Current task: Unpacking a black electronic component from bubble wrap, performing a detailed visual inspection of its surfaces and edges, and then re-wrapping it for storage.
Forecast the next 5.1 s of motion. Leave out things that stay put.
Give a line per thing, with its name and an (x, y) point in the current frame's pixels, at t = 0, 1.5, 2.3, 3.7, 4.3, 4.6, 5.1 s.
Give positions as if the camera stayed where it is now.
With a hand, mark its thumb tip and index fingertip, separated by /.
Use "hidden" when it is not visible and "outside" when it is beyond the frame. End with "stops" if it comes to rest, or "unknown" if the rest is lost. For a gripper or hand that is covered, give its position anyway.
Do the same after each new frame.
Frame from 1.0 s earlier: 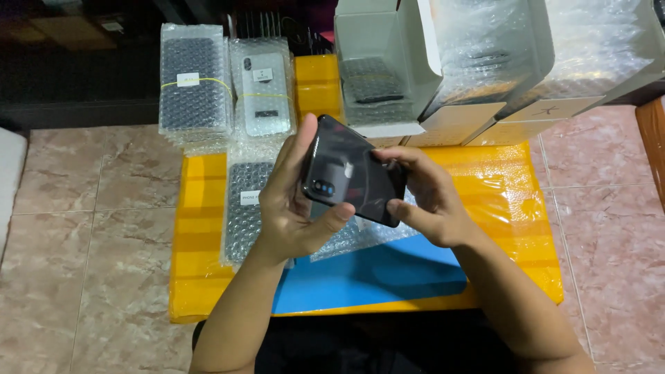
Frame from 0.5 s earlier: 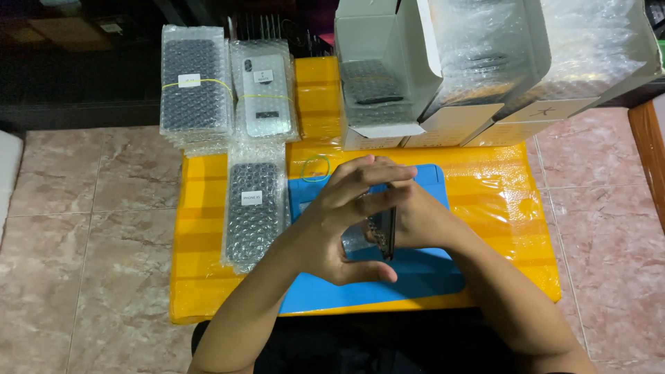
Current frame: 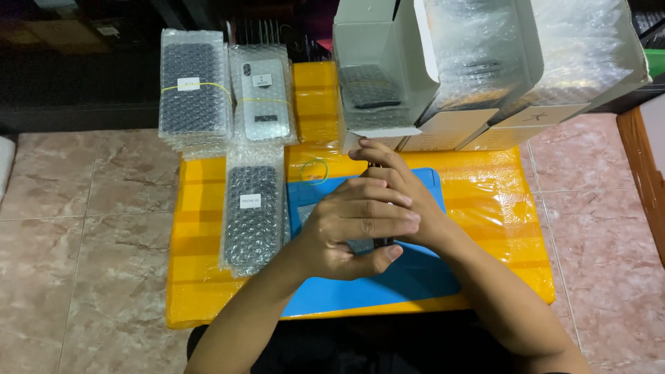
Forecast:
black phone back housing: (380, 203) (397, 167) (401, 178) (474, 158) (404, 185) (388, 194) (386, 188)
small clear plastic parts bag: hidden (366, 208) (366, 208) hidden (369, 204) (383, 195) (389, 184)
left hand: (405, 245)/(417, 225) (394, 224)/(361, 132) (388, 255)/(357, 132) (362, 212)/(347, 200) (373, 203)/(363, 216) (375, 191)/(377, 188) (375, 188)/(362, 146)
right hand: (362, 201)/(355, 172) (417, 191)/(405, 170) (411, 202)/(395, 185) (484, 161)/(526, 115) (412, 174)/(428, 132) (397, 182)/(403, 142) (398, 171)/(406, 127)

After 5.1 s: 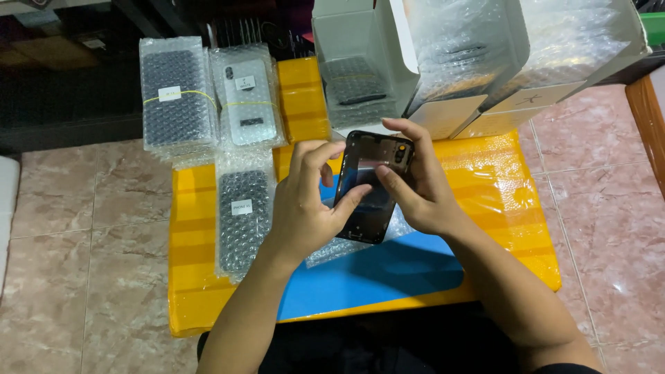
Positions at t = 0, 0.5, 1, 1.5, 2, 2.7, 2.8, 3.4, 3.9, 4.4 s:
black phone back housing: (372, 187) (444, 145) (480, 128) (498, 119) (459, 137) (380, 182) (374, 191) (347, 221) (339, 225) (325, 205)
bubble wrap sleeve: (348, 241) (373, 220) (379, 210) (375, 220) (370, 248) (353, 241) (351, 240) (344, 229) (336, 219) (316, 190)
small clear plastic parts bag: (371, 185) (442, 148) (483, 132) (508, 120) (464, 138) (379, 185) hidden hidden hidden hidden
left hand: (362, 188)/(343, 146) (373, 212)/(368, 176) (399, 235)/(384, 176) (383, 217)/(399, 176) (354, 217)/(402, 210) (343, 179)/(408, 185) (339, 175)/(403, 179) (325, 173)/(385, 176) (355, 185)/(327, 145) (203, 159)/(235, 146)
right hand: (385, 168)/(388, 122) (470, 129)/(507, 96) (515, 130)/(570, 98) (531, 113)/(600, 84) (495, 123)/(541, 87) (400, 163)/(414, 120) (391, 173)/(399, 132) (373, 195)/(366, 189) (368, 205)/(365, 183) (354, 219)/(339, 180)

